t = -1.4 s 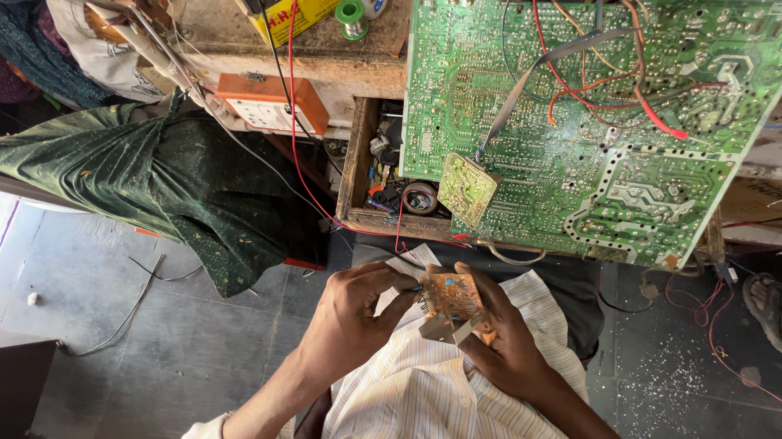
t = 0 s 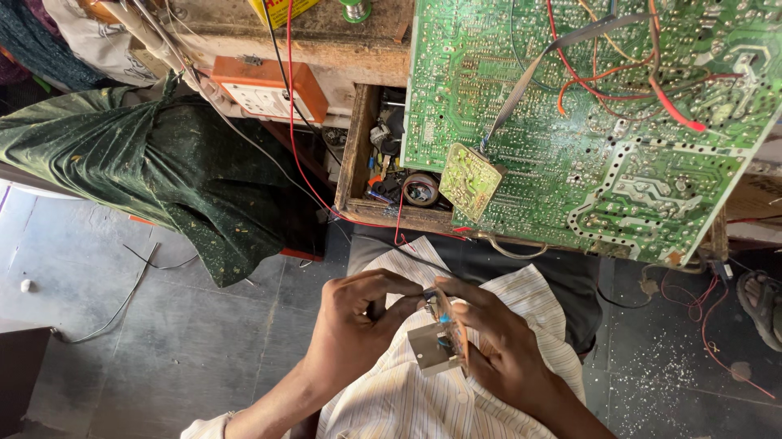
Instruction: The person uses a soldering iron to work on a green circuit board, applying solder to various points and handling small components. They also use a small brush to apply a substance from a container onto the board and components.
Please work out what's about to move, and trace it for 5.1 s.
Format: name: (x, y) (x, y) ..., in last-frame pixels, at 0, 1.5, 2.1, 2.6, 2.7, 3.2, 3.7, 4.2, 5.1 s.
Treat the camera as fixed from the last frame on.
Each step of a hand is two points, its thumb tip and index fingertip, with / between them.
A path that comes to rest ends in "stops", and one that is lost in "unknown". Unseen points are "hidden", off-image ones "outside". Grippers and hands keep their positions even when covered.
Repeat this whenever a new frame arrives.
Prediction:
small circuit board with metal heat sink: (445, 330) (389, 277) (373, 256) (425, 265) (423, 270) (415, 275) (412, 274) (412, 272) (403, 281)
black-handled soldering iron: hidden hidden outside outside (740, 298) (567, 288) (556, 294) (554, 290) outside
left hand: (418, 302)/(419, 291) (385, 270)/(381, 246) (371, 245)/(366, 226) (417, 262)/(413, 236) (422, 263)/(420, 242) (420, 266)/(420, 244) (417, 265)/(416, 241) (416, 263)/(416, 236) (402, 269)/(400, 248)
right hand: (454, 340)/(455, 306) (737, 243)/(743, 246) outside outside outside (621, 319)/(617, 292) (607, 328)/(607, 298) (610, 325)/(605, 296) outside

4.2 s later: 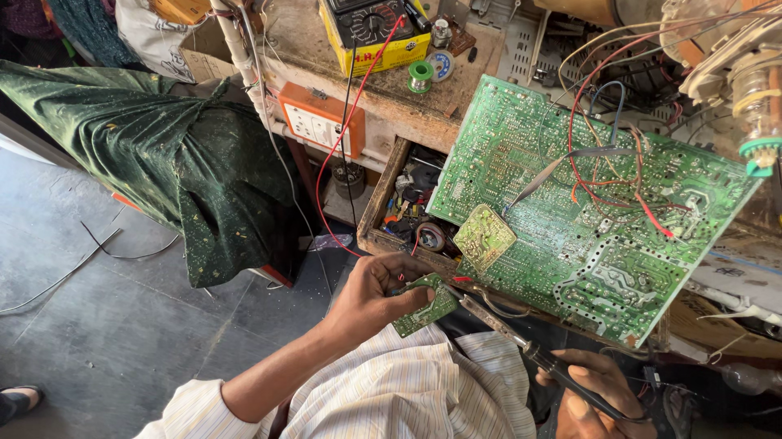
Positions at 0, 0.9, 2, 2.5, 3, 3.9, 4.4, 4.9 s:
small circuit board with metal heat sink: (424, 305) (404, 315) (397, 310) (415, 309) (411, 299) (418, 300) (416, 292) (415, 292)
black-handled soldering iron: (535, 354) (735, 412) outside outside (765, 311) (548, 334) (524, 350) (516, 353)
left hand: (431, 297)/(432, 276) (407, 304)/(407, 285) (401, 301)/(401, 285) (416, 296)/(411, 279) (420, 288)/(420, 274) (426, 290)/(429, 266) (420, 285)/(425, 266) (420, 283)/(425, 265)
right hand: (578, 395)/(578, 368) outside outside outside unknown

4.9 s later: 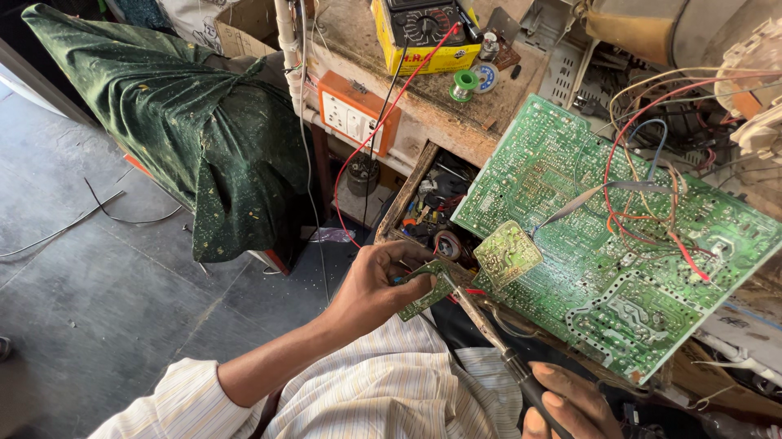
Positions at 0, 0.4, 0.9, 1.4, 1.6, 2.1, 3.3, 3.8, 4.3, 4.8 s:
small circuit board with metal heat sink: (424, 289) (423, 292) (424, 292) (426, 293) (426, 293) (425, 294) (418, 307) (409, 332) (405, 358) (406, 361)
black-handled soldering iron: (514, 363) (523, 354) (527, 348) (533, 351) (533, 348) (534, 348) (552, 340) (555, 324) (535, 327) (531, 327)
left hand: (431, 281)/(437, 264) (434, 281)/(439, 266) (434, 282)/(435, 268) (434, 281)/(435, 267) (433, 281)/(435, 267) (434, 282)/(436, 267) (431, 299)/(436, 282) (423, 327)/(434, 310) (421, 363)/(433, 351) (421, 365)/(431, 354)
right hand: (533, 398)/(551, 387) (553, 396)/(576, 376) (565, 388)/(585, 368) (566, 389)/(587, 369) (567, 389)/(589, 367) (568, 387)/(590, 364) (593, 378)/(610, 354) (597, 342)/(610, 325) (575, 333)/(576, 310) (575, 331)/(568, 305)

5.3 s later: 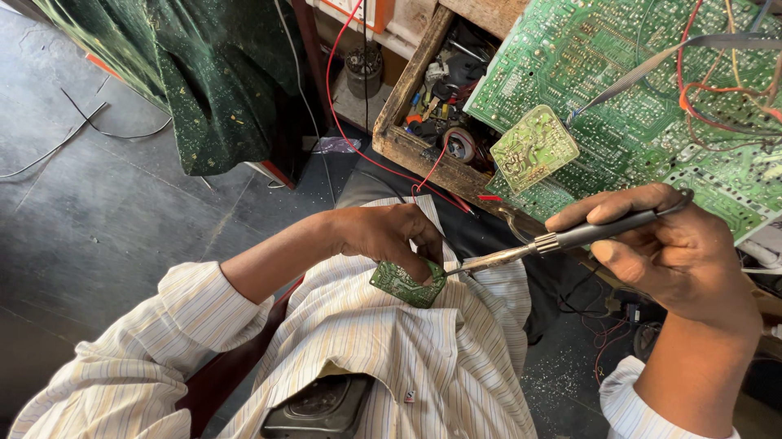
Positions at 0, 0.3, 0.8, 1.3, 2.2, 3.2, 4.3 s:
small circuit board with metal heat sink: (409, 282) (408, 282) (408, 282) (404, 280) (451, 208) (486, 210) (542, 284)
black-handled soldering iron: (552, 243) (550, 244) (550, 245) (575, 250) (714, 346) (595, 210) (724, 318)
left hand: (425, 285)/(434, 275) (425, 285)/(435, 274) (425, 285)/(434, 274) (421, 283)/(430, 274) (454, 248)/(485, 229) (474, 265)/(519, 243) (310, 391)/(307, 370)
right hand: (601, 246)/(600, 219) (600, 247)/(596, 224) (600, 247)/(594, 223) (627, 266)/(619, 238) (684, 303)/(671, 270) (484, 282)/(574, 276) (565, 318)/(649, 341)

